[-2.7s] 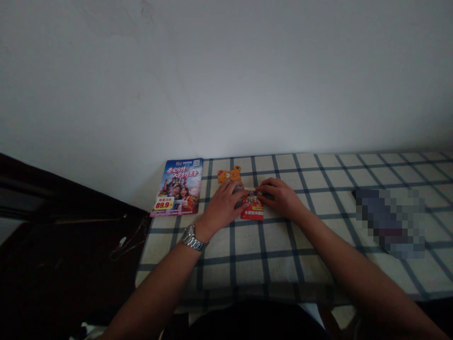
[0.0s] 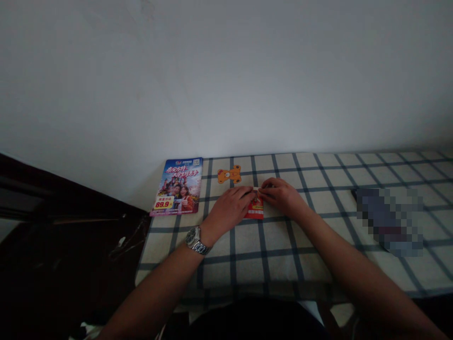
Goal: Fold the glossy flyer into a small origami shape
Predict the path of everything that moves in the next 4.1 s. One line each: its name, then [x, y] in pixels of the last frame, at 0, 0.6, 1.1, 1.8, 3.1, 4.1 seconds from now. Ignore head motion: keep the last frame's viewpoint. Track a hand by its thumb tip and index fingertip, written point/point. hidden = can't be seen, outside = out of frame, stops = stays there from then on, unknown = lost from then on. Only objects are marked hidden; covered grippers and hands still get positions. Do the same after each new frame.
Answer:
right hand: [261, 195]/[258, 195] [262, 194]/[260, 195] [263, 194]/[260, 194] [264, 189]/[262, 192] [265, 185]/[265, 189] [259, 190]/[258, 191]

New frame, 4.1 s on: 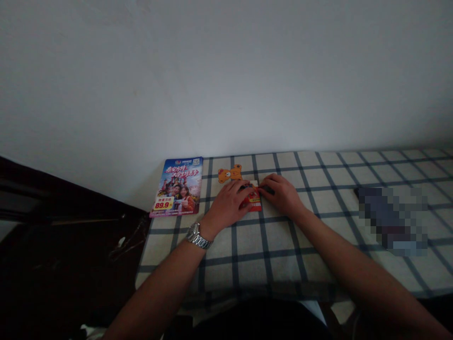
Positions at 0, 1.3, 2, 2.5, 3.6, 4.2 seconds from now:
right hand: [260, 190]/[259, 190] [260, 196]/[257, 192] [260, 198]/[257, 193] stops

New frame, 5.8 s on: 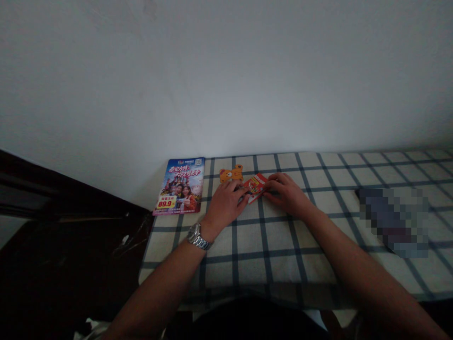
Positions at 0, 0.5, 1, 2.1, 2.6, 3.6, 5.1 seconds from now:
left hand: [248, 196]/[250, 190] [245, 192]/[246, 188] [234, 186]/[236, 184] [240, 192]/[247, 187] [250, 202]/[253, 190] [253, 204]/[256, 197] [257, 209]/[258, 205]

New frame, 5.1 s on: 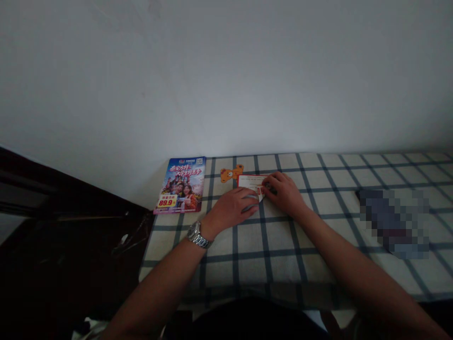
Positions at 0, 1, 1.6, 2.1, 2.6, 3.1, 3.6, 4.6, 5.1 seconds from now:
right hand: [263, 189]/[263, 185] [262, 190]/[261, 186] [264, 196]/[256, 192] [265, 200]/[255, 192] [265, 202]/[254, 192] [265, 200]/[255, 193] stops

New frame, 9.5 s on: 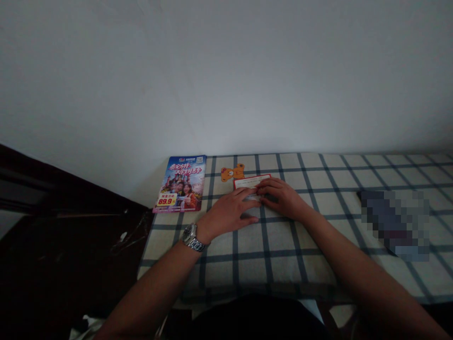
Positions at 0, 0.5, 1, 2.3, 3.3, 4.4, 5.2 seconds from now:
left hand: [257, 221]/[262, 206] [256, 220]/[260, 207] [256, 220]/[260, 207] [255, 220]/[262, 207] [257, 222]/[261, 206] [255, 218]/[261, 206] [252, 212]/[259, 207]
right hand: [262, 200]/[257, 197] [263, 198]/[263, 197] [263, 200]/[266, 201] [268, 191]/[271, 193] [273, 183]/[276, 186] [269, 187]/[268, 186] [264, 197]/[262, 198]

